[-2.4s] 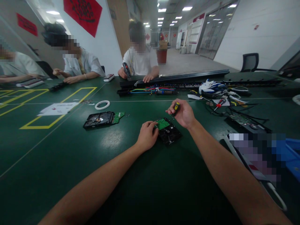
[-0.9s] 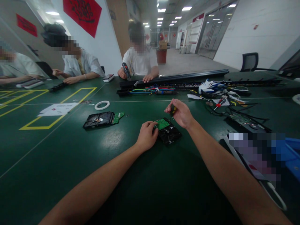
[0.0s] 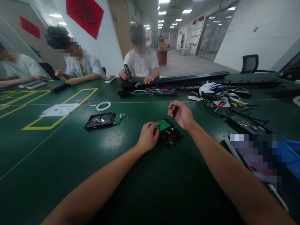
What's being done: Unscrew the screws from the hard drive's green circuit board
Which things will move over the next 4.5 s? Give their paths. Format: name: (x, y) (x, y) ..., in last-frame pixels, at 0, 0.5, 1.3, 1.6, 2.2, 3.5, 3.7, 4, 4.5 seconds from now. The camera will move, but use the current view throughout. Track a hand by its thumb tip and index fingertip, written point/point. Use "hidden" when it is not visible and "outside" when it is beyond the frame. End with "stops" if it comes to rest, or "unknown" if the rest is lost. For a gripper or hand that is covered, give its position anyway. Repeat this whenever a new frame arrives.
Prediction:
right hand: (176, 98)/(170, 107) (173, 101)/(171, 107) (176, 101)/(171, 105) (176, 101)/(172, 106) (174, 104)/(171, 105) (176, 102)/(171, 106) (177, 102)/(171, 106) (174, 104)/(174, 106) (177, 101)/(172, 106)

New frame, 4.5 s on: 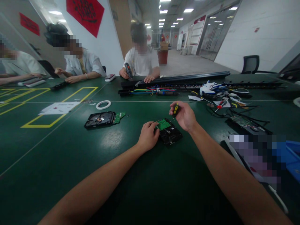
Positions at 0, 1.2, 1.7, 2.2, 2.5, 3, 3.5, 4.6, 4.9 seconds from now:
right hand: (178, 101)/(173, 105) (174, 103)/(176, 105) (172, 104)/(177, 106) (173, 104)/(174, 106) (177, 102)/(172, 107) (175, 103)/(173, 106) (176, 102)/(172, 108) (171, 104)/(174, 104) (174, 102)/(171, 105)

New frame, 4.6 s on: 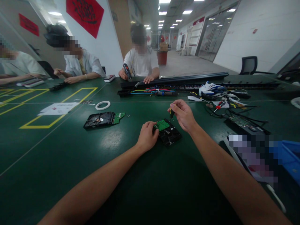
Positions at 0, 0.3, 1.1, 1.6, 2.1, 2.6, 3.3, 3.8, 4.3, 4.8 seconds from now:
right hand: (171, 104)/(173, 104) (173, 103)/(170, 106) (179, 100)/(175, 106) (180, 96)/(172, 106) (171, 101)/(172, 107) (172, 99)/(170, 106) (170, 102)/(171, 108) (180, 96)/(172, 106) (170, 102)/(172, 107) (171, 102)/(172, 106)

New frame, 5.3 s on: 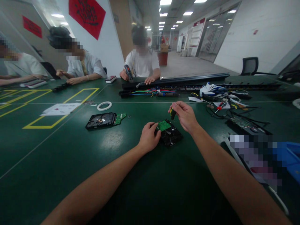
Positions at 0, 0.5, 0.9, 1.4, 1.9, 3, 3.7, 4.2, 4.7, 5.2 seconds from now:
right hand: (172, 104)/(172, 108) (180, 98)/(177, 105) (175, 101)/(177, 106) (173, 102)/(174, 108) (177, 101)/(173, 107) (169, 106)/(171, 107) (173, 106)/(172, 107) (174, 109)/(171, 109) stops

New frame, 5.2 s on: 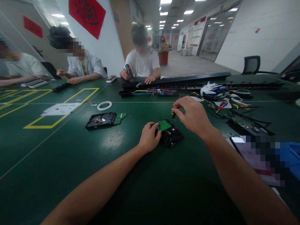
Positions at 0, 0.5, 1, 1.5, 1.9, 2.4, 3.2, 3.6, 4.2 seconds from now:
left hand: (160, 130)/(159, 123) (160, 131)/(160, 123) (160, 130)/(160, 123) (160, 131)/(159, 123) (160, 131)/(159, 123) (157, 128)/(158, 122) (156, 123)/(156, 129) (158, 125)/(156, 134) (156, 123)/(158, 125)

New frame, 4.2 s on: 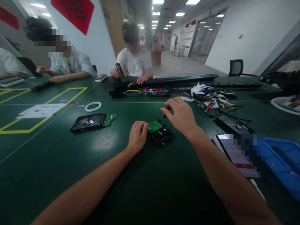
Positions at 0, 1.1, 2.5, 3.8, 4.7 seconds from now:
left hand: (147, 124)/(149, 125) (149, 128)/(150, 125) stops

